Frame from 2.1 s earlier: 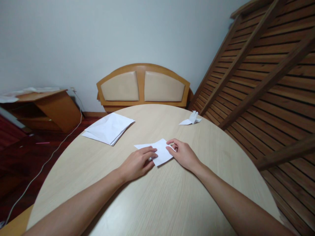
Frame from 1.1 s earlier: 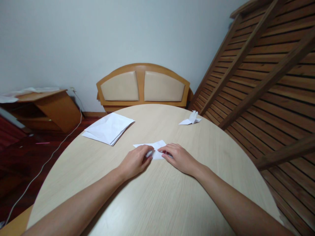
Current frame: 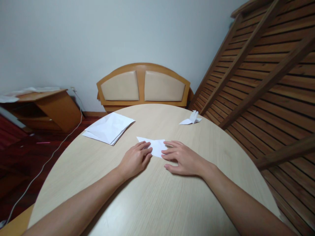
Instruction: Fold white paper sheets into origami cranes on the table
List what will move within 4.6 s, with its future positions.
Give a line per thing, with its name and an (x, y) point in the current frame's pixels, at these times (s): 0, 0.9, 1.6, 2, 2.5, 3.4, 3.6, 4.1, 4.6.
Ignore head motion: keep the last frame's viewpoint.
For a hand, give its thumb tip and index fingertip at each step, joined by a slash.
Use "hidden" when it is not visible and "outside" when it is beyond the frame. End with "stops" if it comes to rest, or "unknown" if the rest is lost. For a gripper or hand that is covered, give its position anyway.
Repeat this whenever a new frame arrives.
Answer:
partly folded white origami paper: (156, 147) (158, 153) stops
left hand: (151, 154)/(153, 150) (154, 170)/(159, 151) (155, 173)/(163, 154) (156, 174)/(163, 155) (155, 170)/(163, 156) (155, 170)/(164, 156) (155, 170)/(164, 157) (156, 166)/(164, 153) (157, 161)/(156, 144)
right hand: (166, 167)/(162, 164) (170, 159)/(159, 157) (165, 155)/(160, 151) (162, 153)/(158, 146) (162, 164)/(157, 145) (165, 148)/(162, 143) (165, 149)/(161, 150) (161, 158)/(157, 151) (160, 158)/(160, 150)

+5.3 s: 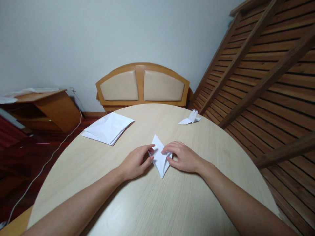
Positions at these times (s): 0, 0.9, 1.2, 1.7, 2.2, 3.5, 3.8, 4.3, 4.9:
partly folded white origami paper: (159, 156) (159, 156) (161, 159) (161, 161) (161, 162) (163, 160) (160, 159) (157, 157) (154, 149)
left hand: (153, 158)/(155, 147) (150, 156)/(155, 151) (149, 154)/(153, 153) (152, 153)/(153, 154) (151, 152)/(154, 154) (153, 157)/(157, 152) (152, 157)/(153, 148) (152, 158)/(159, 150) (150, 155)/(151, 144)
right hand: (167, 158)/(162, 155) (169, 150)/(168, 151) (166, 155)/(163, 153) (164, 148)/(168, 154) (162, 148)/(163, 153) (166, 147)/(166, 146) (160, 155)/(161, 151) (159, 169)/(154, 157) (156, 172)/(154, 149)

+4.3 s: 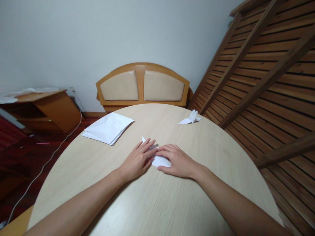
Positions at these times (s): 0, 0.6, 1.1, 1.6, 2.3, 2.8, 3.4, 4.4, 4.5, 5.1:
partly folded white origami paper: (157, 157) (154, 150) (155, 150) (156, 152) (156, 152) (156, 149) (160, 153) (156, 149) stops
left hand: (153, 158)/(159, 150) (150, 155)/(151, 144) (151, 159)/(158, 150) (153, 158)/(155, 157) (148, 159)/(155, 156) (153, 163)/(157, 151) (156, 169)/(161, 157) (155, 164)/(157, 148) (155, 163)/(157, 149) (153, 162)/(158, 151)
right hand: (159, 169)/(154, 157) (156, 172)/(154, 149) (159, 173)/(154, 149) (158, 160)/(157, 158) (163, 157)/(154, 156) (161, 158)/(159, 158) (164, 151)/(159, 146) (159, 169)/(155, 148) (160, 166)/(155, 149) (168, 156)/(164, 157)

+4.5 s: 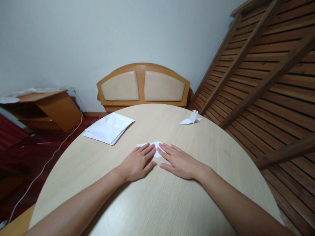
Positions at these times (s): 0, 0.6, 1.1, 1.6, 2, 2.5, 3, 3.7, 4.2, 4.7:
left hand: (156, 164)/(158, 149) (154, 162)/(158, 151) (153, 161)/(156, 151) (149, 153)/(153, 152) (149, 153)/(151, 152) (150, 151)/(151, 144) (154, 162)/(160, 158) (151, 157)/(156, 155) (150, 159)/(158, 155) (154, 163)/(161, 158)
right hand: (160, 166)/(156, 149) (168, 157)/(164, 157) (168, 151)/(162, 151) (166, 155)/(161, 149) (165, 155)/(159, 149) (164, 152)/(162, 151) (166, 151)/(164, 148) (162, 157)/(161, 157) (163, 156)/(157, 156) (162, 158)/(157, 147)

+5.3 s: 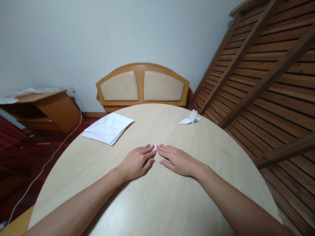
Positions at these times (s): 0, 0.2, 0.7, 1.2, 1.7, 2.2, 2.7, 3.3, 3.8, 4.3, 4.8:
partly folded white origami paper: (155, 149) (155, 149) (156, 147) (159, 149) (160, 154) (159, 156) (158, 156) (157, 157) (157, 159) (157, 145) (157, 149)
left hand: (153, 160)/(160, 152) (151, 155)/(155, 150) (155, 164)/(158, 148) (156, 166)/(159, 151) (155, 164)/(162, 157) (155, 160)/(158, 160) (153, 160)/(157, 158) (151, 157)/(156, 157) (151, 156)/(154, 154) (147, 148)/(141, 131) (156, 150)/(154, 148)
right hand: (160, 162)/(153, 150) (160, 169)/(155, 150) (161, 171)/(156, 149) (164, 157)/(162, 151) (161, 158)/(161, 158) (161, 161)/(158, 156) (160, 159)/(157, 158) (161, 156)/(157, 157) (159, 155)/(158, 156) (164, 145)/(163, 145) (161, 147)/(159, 147)

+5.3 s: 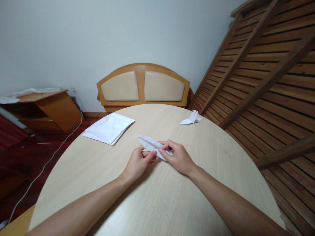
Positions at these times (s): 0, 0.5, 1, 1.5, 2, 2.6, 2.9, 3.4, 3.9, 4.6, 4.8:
partly folded white origami paper: (157, 148) (154, 145) (158, 153) (158, 154) (158, 154) (160, 153) (160, 152) (158, 153) stops
left hand: (159, 150)/(157, 150) (158, 149)/(155, 148) (156, 150)/(153, 142) (156, 152)/(157, 151) (156, 153)/(157, 149) (155, 155)/(159, 150) (155, 153)/(157, 153) (155, 152)/(151, 150) (155, 152)/(153, 153) (153, 152)/(156, 150) (154, 152)/(155, 152)
right hand: (159, 150)/(160, 153) (158, 153)/(155, 152) (161, 152)/(159, 148) (161, 152)/(157, 152) (160, 158)/(158, 152) (164, 153)/(160, 151) (162, 153)/(160, 151) stops

